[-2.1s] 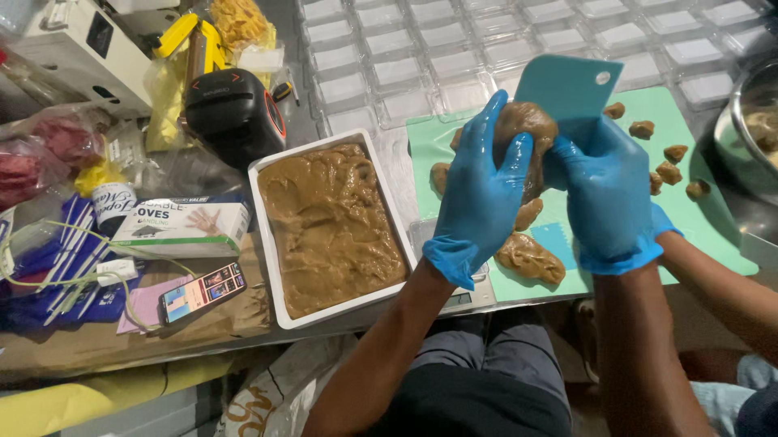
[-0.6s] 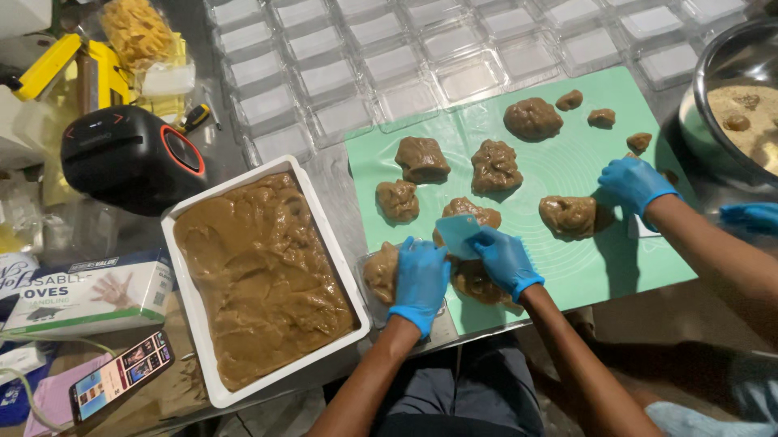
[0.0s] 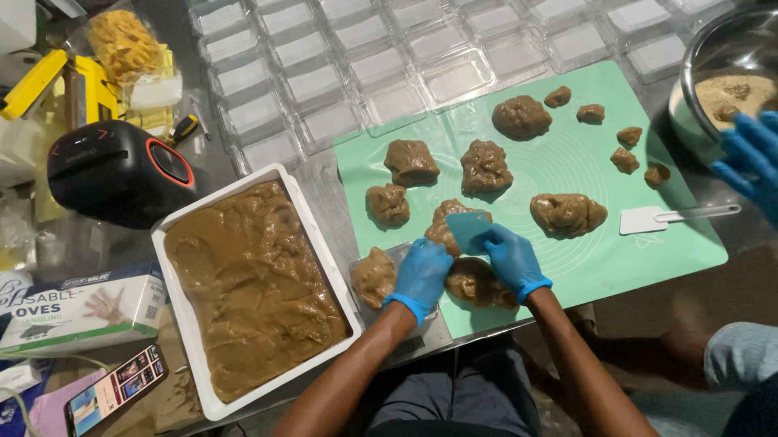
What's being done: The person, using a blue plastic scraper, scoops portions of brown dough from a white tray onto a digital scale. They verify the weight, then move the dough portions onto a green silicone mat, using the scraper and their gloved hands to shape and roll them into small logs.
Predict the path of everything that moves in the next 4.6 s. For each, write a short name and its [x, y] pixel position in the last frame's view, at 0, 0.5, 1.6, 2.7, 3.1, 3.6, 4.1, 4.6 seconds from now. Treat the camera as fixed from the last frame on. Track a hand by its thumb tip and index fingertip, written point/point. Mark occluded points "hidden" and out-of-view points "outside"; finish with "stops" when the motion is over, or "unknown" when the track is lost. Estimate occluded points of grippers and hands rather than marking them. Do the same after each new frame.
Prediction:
blue plastic scraper with hole: [469, 232] [439, 241] [481, 238] [465, 274] [475, 301] [478, 308] [440, 298] [383, 272]
lumpy brown dough portion: [374, 277] [374, 277] [388, 281] [389, 301] [389, 301] [389, 301] [392, 288] [405, 269]
left hand: [442, 266]/[449, 266] [438, 269]/[436, 270] [382, 281]/[386, 276] [353, 295]/[348, 285] [356, 318]/[356, 312] [354, 321]/[352, 316] [405, 301]/[365, 270] [383, 291]/[382, 289]
right hand: [485, 241]/[478, 238] [458, 244]/[457, 243] [487, 248]/[484, 244] [470, 284]/[472, 273] [478, 308]/[480, 304] [483, 316]/[484, 313] [442, 307]/[448, 300] [389, 291]/[393, 292]

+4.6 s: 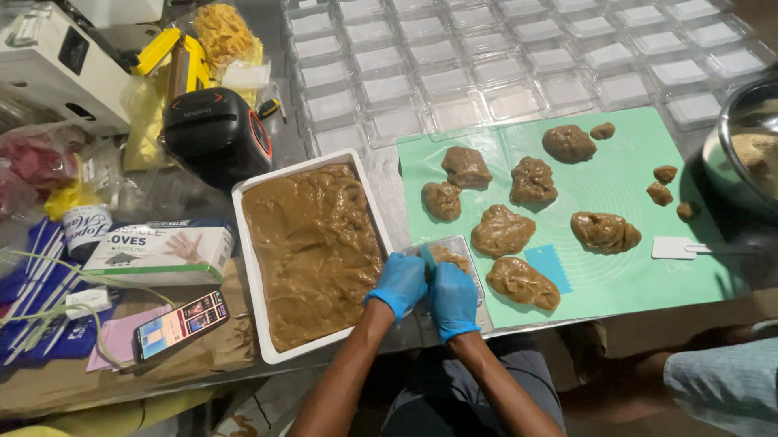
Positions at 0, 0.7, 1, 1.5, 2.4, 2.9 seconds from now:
blue plastic scraper with hole: [428, 260] [481, 285] [520, 322] [530, 332] [499, 314] [457, 234]
left hand: [423, 279]/[421, 277] [440, 207]/[424, 187] [428, 207]/[402, 183] [404, 253]/[404, 241] [415, 259]/[413, 243] [418, 208]/[416, 194]
right hand: [431, 278]/[436, 279] [483, 297]/[485, 295] [523, 328]/[526, 325] [536, 340]/[534, 341] [503, 321]/[504, 320] [463, 241]/[466, 241]

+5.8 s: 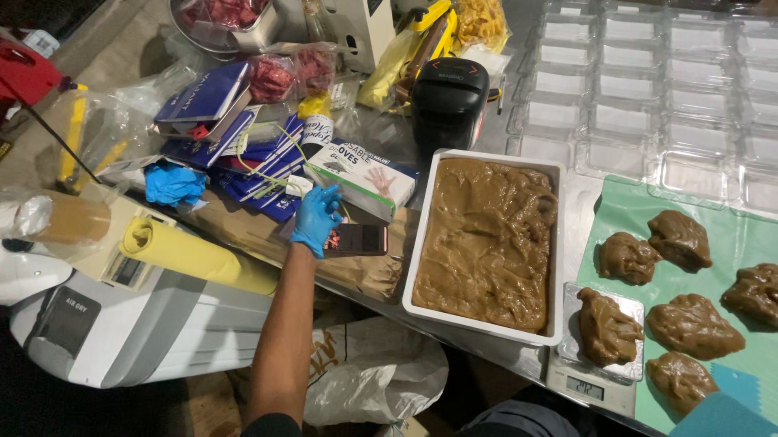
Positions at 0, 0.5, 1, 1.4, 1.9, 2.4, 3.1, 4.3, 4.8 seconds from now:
blue plastic scraper with hole: hidden [700, 420] [718, 421] [705, 374] [620, 254] [641, 255] [699, 280] [687, 292] [621, 237]
left hand: [318, 188]/[335, 187] [340, 189]/[358, 184] [506, 244]/[518, 242] [581, 270]/[584, 262] [610, 260]/[603, 262] [617, 289]/[607, 291] [609, 279]/[605, 272] [619, 261]/[611, 245] [599, 246]/[598, 241]

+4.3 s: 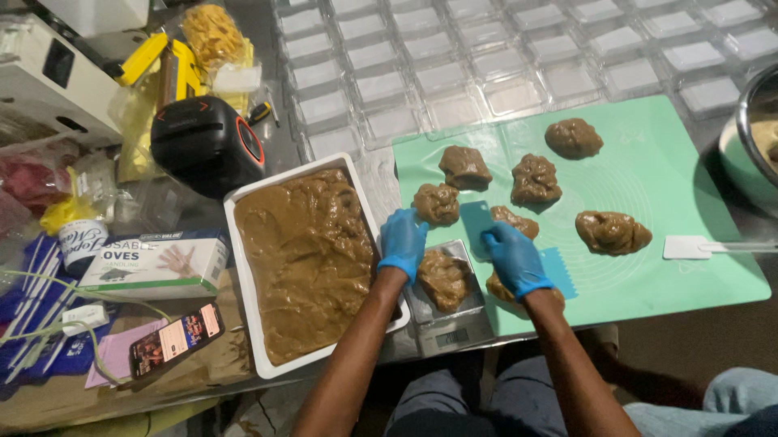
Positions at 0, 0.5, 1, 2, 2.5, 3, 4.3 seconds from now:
blue plastic scraper with hole: [478, 227] [422, 201] [430, 210] [514, 242] [508, 253] [512, 253] [472, 229]
left hand: [427, 224]/[416, 212] [414, 214]/[412, 209] [422, 226]/[418, 225] [426, 268]/[424, 264] [441, 286]/[429, 262] [438, 252]/[423, 230] [426, 267]/[430, 264]
right hand: [488, 235]/[488, 234] [427, 208]/[435, 210] [436, 212]/[441, 212] [519, 249]/[519, 250] [515, 261]/[514, 261] [518, 260]/[516, 261] [480, 236]/[481, 235]

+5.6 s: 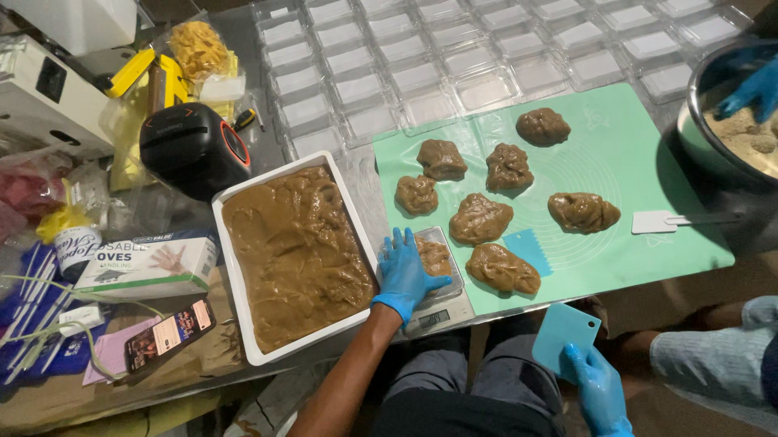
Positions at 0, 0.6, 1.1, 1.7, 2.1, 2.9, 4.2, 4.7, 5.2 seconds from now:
blue plastic scraper with hole: [565, 340] [563, 341] [572, 336] [555, 335] [559, 332] [490, 333] [536, 342] [506, 330] [536, 343]
lumpy brown dough portion: [433, 259] [422, 258] [495, 208] [616, 138] [597, 130] stops
flattish brown dough portion: [480, 220] [480, 220] [480, 220] [480, 220] [480, 220] [480, 220] [477, 194] [426, 263] [418, 260]
left hand: [449, 283]/[405, 230] [419, 249]/[415, 242] [493, 212]/[498, 203] [618, 116]/[606, 107] [480, 200]/[487, 197] [418, 320]/[430, 318] [474, 197]/[468, 198] [413, 257]/[408, 254] [391, 245]/[381, 236]
right hand: [571, 346]/[564, 347] [572, 349]/[561, 347] [582, 319]/[572, 318] [624, 214]/[636, 211] [602, 252]/[601, 251] [499, 344]/[492, 340] [543, 356]/[541, 351] [516, 342]/[507, 342] [544, 353]/[536, 350]

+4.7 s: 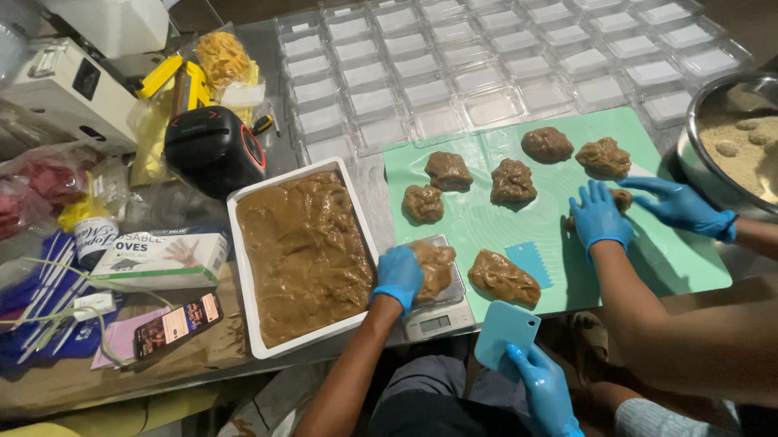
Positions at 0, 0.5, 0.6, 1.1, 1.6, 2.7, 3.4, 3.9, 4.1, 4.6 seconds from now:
blue plastic scraper with hole: [506, 339] [534, 353] [535, 352] [531, 351] [518, 343] [311, 297] [476, 302] [524, 328] [525, 333] [543, 345]
left hand: [418, 262]/[413, 259] [398, 249]/[388, 240] [396, 252]/[387, 244] [390, 260]/[384, 253] [340, 279]/[336, 271] [256, 329]/[260, 328] [415, 260]/[411, 258] [386, 259]/[382, 251] [392, 268]/[381, 252] [419, 262]/[398, 247]
right hand: [515, 351]/[506, 351] [542, 363]/[534, 361] [543, 361]/[535, 360] [538, 359]/[533, 359] [525, 352]/[519, 355] [315, 302]/[318, 302] [484, 312]/[478, 320] [532, 337]/[525, 339] [533, 343]/[526, 344] [550, 355]/[542, 356]

